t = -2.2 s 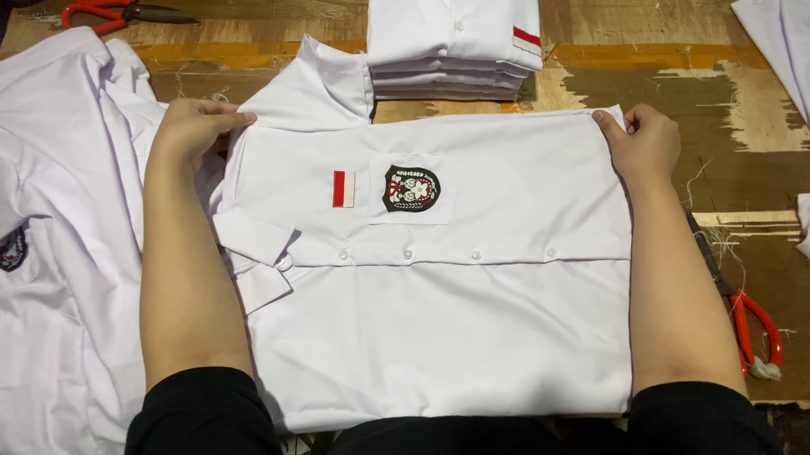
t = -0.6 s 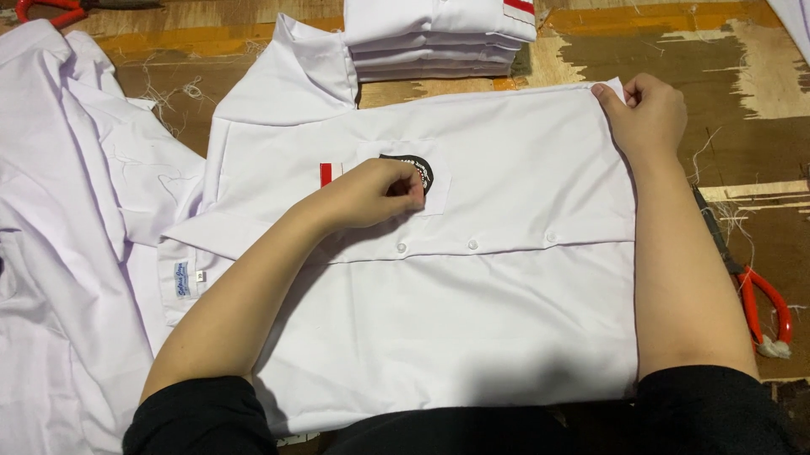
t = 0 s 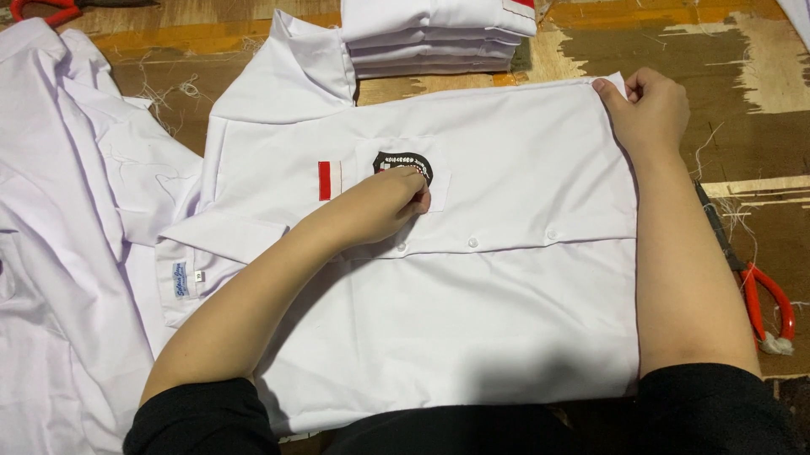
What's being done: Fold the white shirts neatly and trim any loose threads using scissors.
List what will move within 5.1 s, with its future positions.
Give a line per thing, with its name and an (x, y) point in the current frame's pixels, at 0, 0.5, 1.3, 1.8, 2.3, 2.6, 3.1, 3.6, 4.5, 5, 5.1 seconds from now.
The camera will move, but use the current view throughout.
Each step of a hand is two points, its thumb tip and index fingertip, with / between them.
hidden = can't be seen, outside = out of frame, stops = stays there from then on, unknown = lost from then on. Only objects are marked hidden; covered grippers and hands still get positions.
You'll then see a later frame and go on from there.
red-handled scissors with cloth wrap: (747, 273) (747, 273) (747, 273) (747, 273) (747, 273) (747, 273) (728, 269) (775, 287) (786, 315) (777, 333) (784, 341)
left hand: (413, 201)/(413, 215) (417, 191)/(418, 202) (414, 203)/(414, 212) (379, 149)/(376, 147) (251, 103)/(225, 91) (364, 167)/(368, 148) (414, 215)/(415, 218) (415, 209)/(414, 213) (597, 295)/(624, 255) (680, 249)/(695, 250) (678, 243)/(692, 246)
right hand: (598, 81)/(627, 104) (599, 82)/(627, 105) (601, 82)/(627, 106) (606, 87)/(623, 105) (628, 111)/(633, 99) (780, 165)/(789, 169) (722, 298)/(752, 297) (768, 324)/outside (741, 347)/(807, 348) (736, 375)/(793, 357) (744, 377)/(792, 361)

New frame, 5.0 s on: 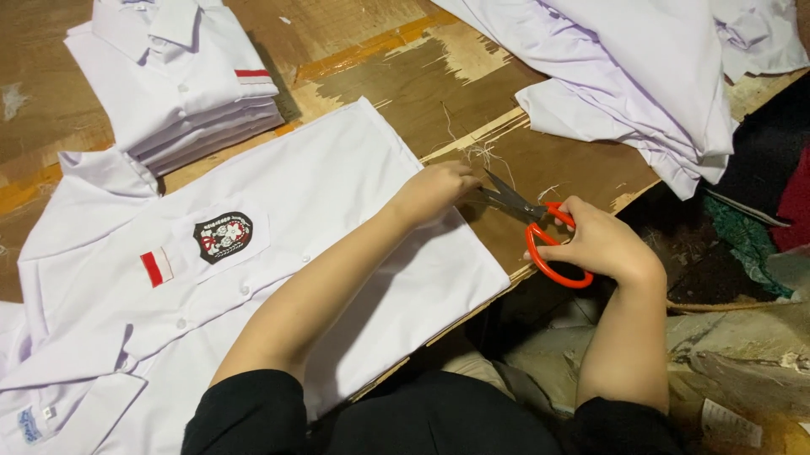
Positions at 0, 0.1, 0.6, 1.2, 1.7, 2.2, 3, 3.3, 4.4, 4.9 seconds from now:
red-handled scissors with cloth wrap: (538, 217) (547, 219) (556, 221) (360, 211) (307, 206) (304, 215) (299, 219) (300, 219) (290, 222) (290, 222)
left hand: (463, 193)/(473, 189) (459, 190)/(469, 187) (414, 148)/(433, 103) (198, 245)/(198, 225) (253, 269)/(257, 252) (261, 259)/(263, 256) (254, 254)/(254, 253) (252, 254)/(254, 253) (247, 250)/(250, 256) (247, 248)/(251, 255)
right hand: (532, 259)/(561, 228) (538, 258)/(564, 231) (545, 259)/(560, 232) (413, 216)/(407, 192) (366, 215)/(362, 187) (363, 224)/(359, 198) (358, 228)/(356, 202) (360, 230)/(359, 202) (351, 247)/(356, 210) (348, 245)/(357, 210)

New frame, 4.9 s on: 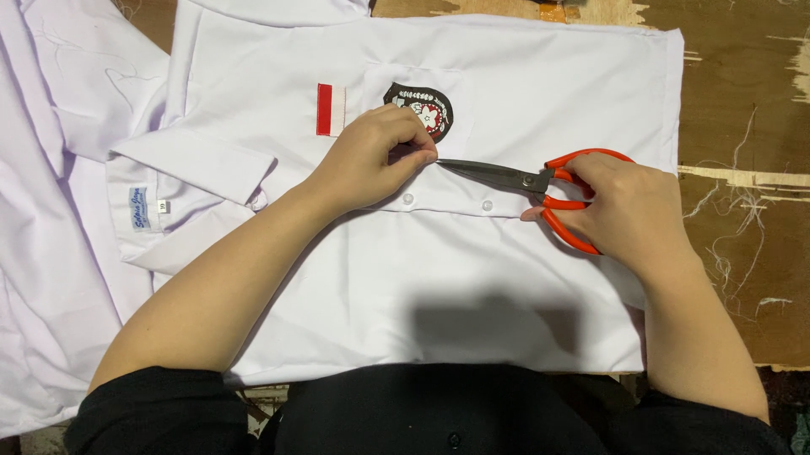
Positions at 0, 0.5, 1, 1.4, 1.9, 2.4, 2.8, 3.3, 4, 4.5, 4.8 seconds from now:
red-handled scissors with cloth wrap: (542, 185) (544, 186) (542, 183) (532, 184) (530, 186) (580, 176) (745, 188) outside outside outside outside
left hand: (431, 151)/(429, 160) (430, 150)/(426, 159) (428, 148)/(426, 154) (428, 148)/(427, 154) (426, 147)/(426, 156) (427, 140)/(427, 148) (430, 145)/(427, 154) (665, 230)/(659, 230) (629, 199)/(652, 188) (700, 175)/(720, 184) (671, 138)/(720, 141)
right hand: (525, 211)/(562, 179) (527, 216)/(569, 188) (524, 216)/(563, 179) (517, 210)/(557, 183) (512, 212)/(554, 182) (557, 213)/(616, 197) (693, 189)/(747, 244) (775, 201)/(804, 258) (800, 199)/(807, 239) (803, 200)/(808, 236) (792, 201)/outside

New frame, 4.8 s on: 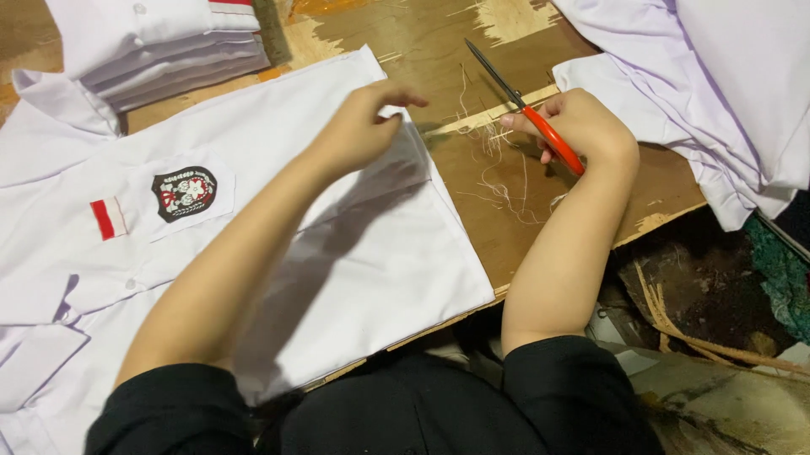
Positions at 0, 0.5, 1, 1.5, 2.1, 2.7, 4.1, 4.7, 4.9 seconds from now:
white uniform shirt with badge: (209, 255) (209, 255) (209, 255) (239, 255) (241, 285) (264, 294) (234, 267) (285, 228) (287, 233)
red-handled scissors with cloth wrap: (525, 110) (504, 127) (514, 124) (507, 130) stops
left hand: (389, 119)/(426, 105) outside outside (42, 431)/outside outside/(180, 445) outside/(233, 448) outside (84, 177)/(45, 142) (117, 188)/(131, 150)
right hand: (499, 122)/(544, 139) (484, 146)/(535, 154) (516, 146)/(539, 141) (391, 291)/(394, 271) outside/(171, 431) outside/(236, 441) unknown

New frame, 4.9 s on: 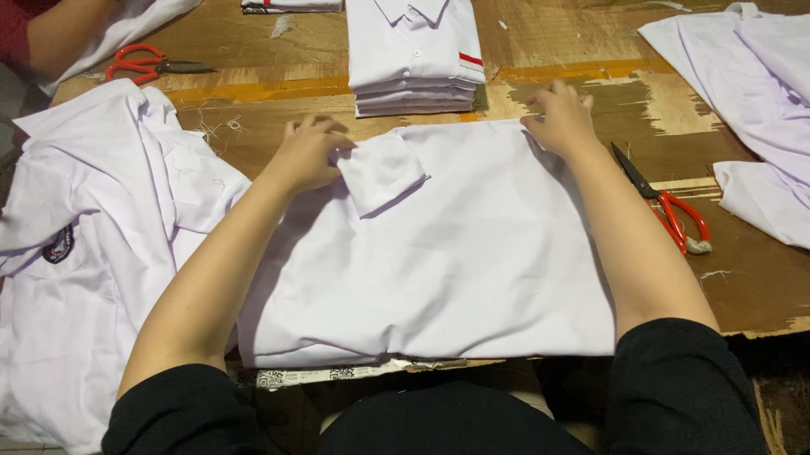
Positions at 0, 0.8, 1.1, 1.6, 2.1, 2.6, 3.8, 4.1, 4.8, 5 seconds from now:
white uniform shirt with badge: (424, 240) (425, 238) (416, 241) (408, 233) (395, 238) (397, 236) (428, 226) (421, 235) (417, 247) (417, 248)
left hand: (333, 167)/(351, 144) (319, 93)/(304, 88) (345, 79)/(325, 65) (311, 25)/(304, 51) (308, 131)/(297, 146) (270, 133)/(259, 125) (219, 329)/(215, 334) (238, 370)/(195, 320) outside/(286, 376) outside/(312, 390)
right hand: (525, 121)/(528, 107) (481, 132)/(477, 119) (397, 101)/(387, 74) (392, 56)/(406, 56) (405, 53)/(404, 40) (436, 68)/(437, 60) (655, 294)/(670, 308) (658, 311)/(670, 319) (647, 342)/(660, 323) (644, 344)/(654, 325)

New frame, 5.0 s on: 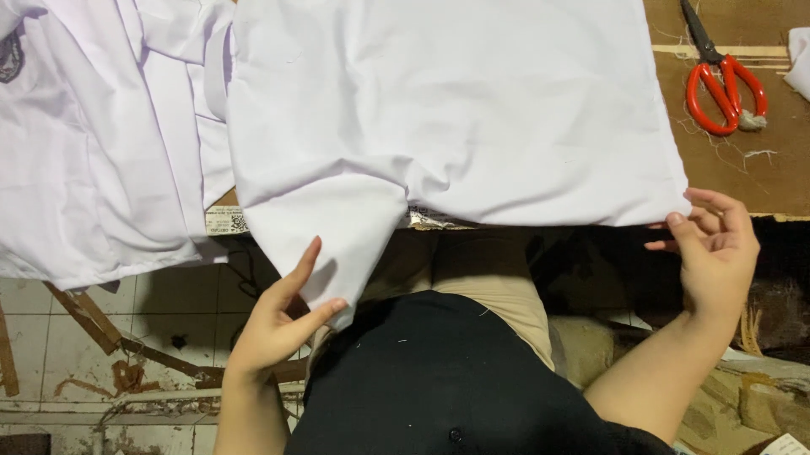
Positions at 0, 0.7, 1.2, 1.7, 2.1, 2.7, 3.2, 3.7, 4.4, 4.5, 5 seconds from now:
white uniform shirt with badge: (437, 101) (438, 109) (439, 110) (440, 111) (441, 121) (435, 104) stops
left hand: (337, 303)/(317, 236) (340, 302)/(359, 286) (216, 207)/(231, 210) (236, 180)/(236, 214) (257, 205)/(228, 200) (262, 209)/(221, 176) (295, 180)/(274, 152) (317, 182)/(295, 151) (311, 166)/(299, 148) (305, 159)/(300, 142) (318, 148)/(312, 134)
right hand: (675, 216)/(691, 196) (689, 204)/(698, 204) (694, 209)/(695, 219) (697, 194)/(692, 215) (684, 213)/(695, 206) (579, 173)/(574, 172) (656, 138)/(671, 114) (733, 99)/(720, 101) (713, 82)/(703, 90) (725, 93)/(712, 99) (664, 109)/(664, 79)

